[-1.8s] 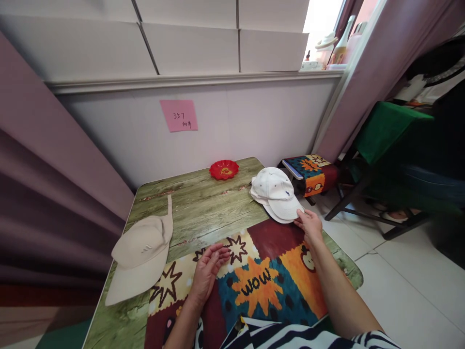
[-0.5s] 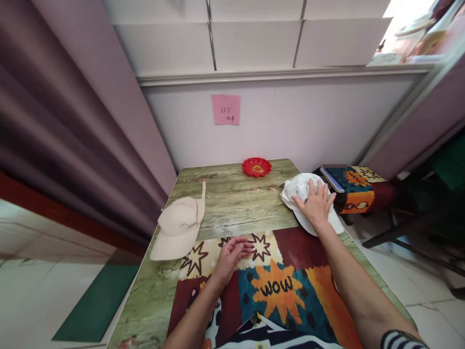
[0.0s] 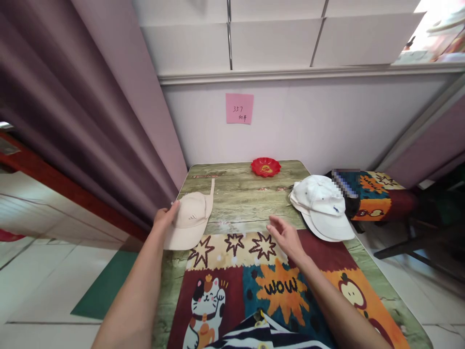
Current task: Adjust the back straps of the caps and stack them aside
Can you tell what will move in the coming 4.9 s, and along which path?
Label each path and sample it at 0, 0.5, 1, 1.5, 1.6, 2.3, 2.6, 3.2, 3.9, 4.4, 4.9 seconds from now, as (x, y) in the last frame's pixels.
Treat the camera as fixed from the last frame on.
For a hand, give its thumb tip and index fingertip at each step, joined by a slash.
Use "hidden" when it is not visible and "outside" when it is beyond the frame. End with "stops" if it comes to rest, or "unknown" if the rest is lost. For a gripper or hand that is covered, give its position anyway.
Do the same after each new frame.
beige baseball cap: (189, 218) (197, 221) (239, 202) (248, 222) (251, 222) (248, 227) (242, 231) (242, 225) (244, 222) (247, 221) (247, 221)
left hand: (180, 201)/(173, 206) (194, 203)/(180, 207) (222, 210)/(223, 198) (243, 201)/(240, 200) (246, 199)/(243, 198) (246, 203)/(243, 197) (245, 209)/(242, 200) (241, 210)/(237, 212) (244, 212)/(238, 213) stops
right hand: (268, 226)/(268, 219) (242, 231)/(241, 232) (266, 208)/(253, 211) (281, 205)/(276, 201) (282, 201)/(279, 198) (275, 200)/(269, 207) (254, 211)/(254, 215) (243, 213)/(243, 213) (254, 212)/(251, 207) (254, 211)/(253, 214) (256, 210)/(255, 214)

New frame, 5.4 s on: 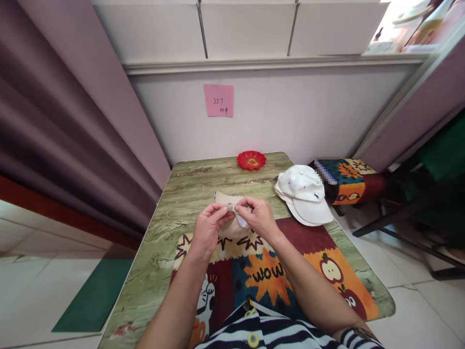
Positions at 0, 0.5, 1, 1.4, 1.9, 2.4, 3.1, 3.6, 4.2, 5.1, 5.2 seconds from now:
beige baseball cap: (232, 215) (232, 216) (231, 217) (231, 217) (230, 217) (231, 220) (231, 229) (232, 242) (232, 245) (232, 238) (233, 238)
left hand: (230, 208)/(225, 209) (230, 208)/(224, 209) (228, 207)/(223, 207) (230, 209)/(224, 208) (230, 209)/(223, 207) (234, 213)/(227, 210) (228, 231)/(231, 221) (232, 245)/(235, 235) (228, 242)/(229, 234) (220, 234)/(221, 230) (222, 234)/(222, 231)
right hand: (237, 207)/(237, 210) (240, 207)/(238, 209) (239, 208)/(239, 208) (241, 209)/(239, 213) (239, 209)/(239, 212) (232, 214)/(235, 213) (241, 224)/(240, 225) (235, 232)/(236, 232) (236, 234)/(237, 235) (246, 230)/(242, 232) (244, 231)/(243, 233)

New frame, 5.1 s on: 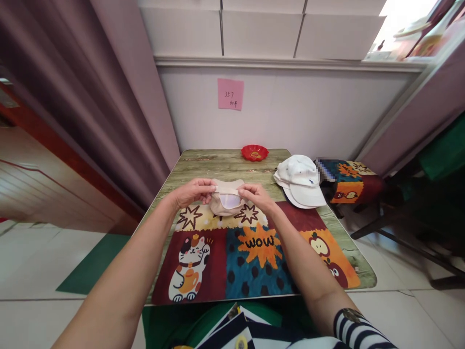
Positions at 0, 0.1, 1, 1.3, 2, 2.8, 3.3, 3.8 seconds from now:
beige baseball cap: (227, 198) (228, 197) (227, 201) (227, 200) (229, 201) (227, 198) (224, 181) (225, 182)
left hand: (218, 191)/(218, 191) (219, 191)/(219, 192) (229, 188)/(224, 190) (227, 188)/(223, 191) (229, 195)/(227, 191) (219, 189)/(218, 192) (214, 175)/(212, 180) (211, 177)/(209, 183)
right hand: (240, 190)/(237, 196) (238, 191)/(237, 197) (225, 195)/(223, 185) (227, 193)/(226, 187) (239, 193)/(238, 197) (239, 195)/(241, 199) (236, 177)/(238, 182) (232, 178)/(242, 186)

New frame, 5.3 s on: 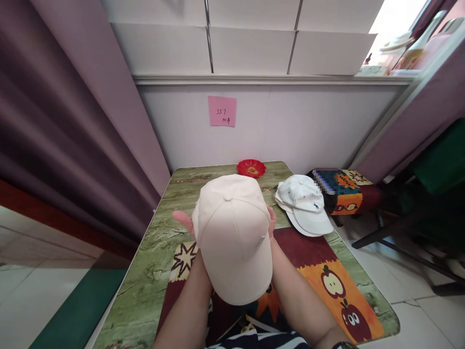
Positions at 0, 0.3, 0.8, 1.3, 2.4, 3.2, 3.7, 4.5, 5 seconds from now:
beige baseball cap: (232, 233) (223, 226) (237, 231) (327, 130) (306, 200) (303, 197) (302, 199) (307, 200) (307, 200)
left hand: (175, 214)/(211, 189) (165, 210)/(207, 186) (199, 220)/(211, 204) (251, 263)/(251, 257) (248, 262)/(248, 258) (238, 249)/(235, 237) (235, 249)/(233, 238) (230, 197)/(220, 167) (223, 183)/(215, 150)
right hand: (264, 201)/(252, 196) (259, 213)/(238, 215) (273, 255)/(266, 240) (342, 185)/(346, 173) (322, 226)/(323, 228) (293, 196)/(318, 181) (296, 194)/(321, 185) (245, 192)/(250, 168) (257, 177)/(253, 149)

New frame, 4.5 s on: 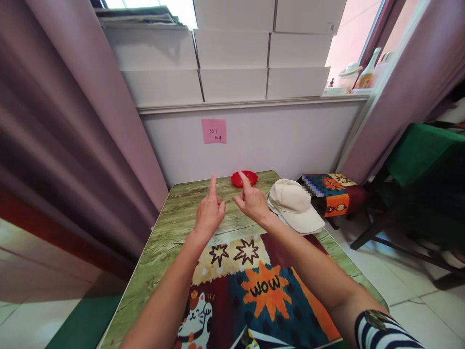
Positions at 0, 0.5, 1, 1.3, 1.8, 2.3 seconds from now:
beige baseball cap: (294, 204) (294, 204) (294, 204) (294, 204) (290, 198) (302, 191)
left hand: (223, 203)/(213, 177) (217, 191)/(208, 163) (218, 192)/(208, 165) (225, 213)/(218, 191) (233, 268)/(232, 251) (232, 272)/(230, 253)
right hand: (236, 197)/(239, 176) (246, 183)/(240, 160) (247, 184)/(241, 161) (247, 196)/(247, 175) (279, 199)/(292, 181) (300, 184)/(316, 168)

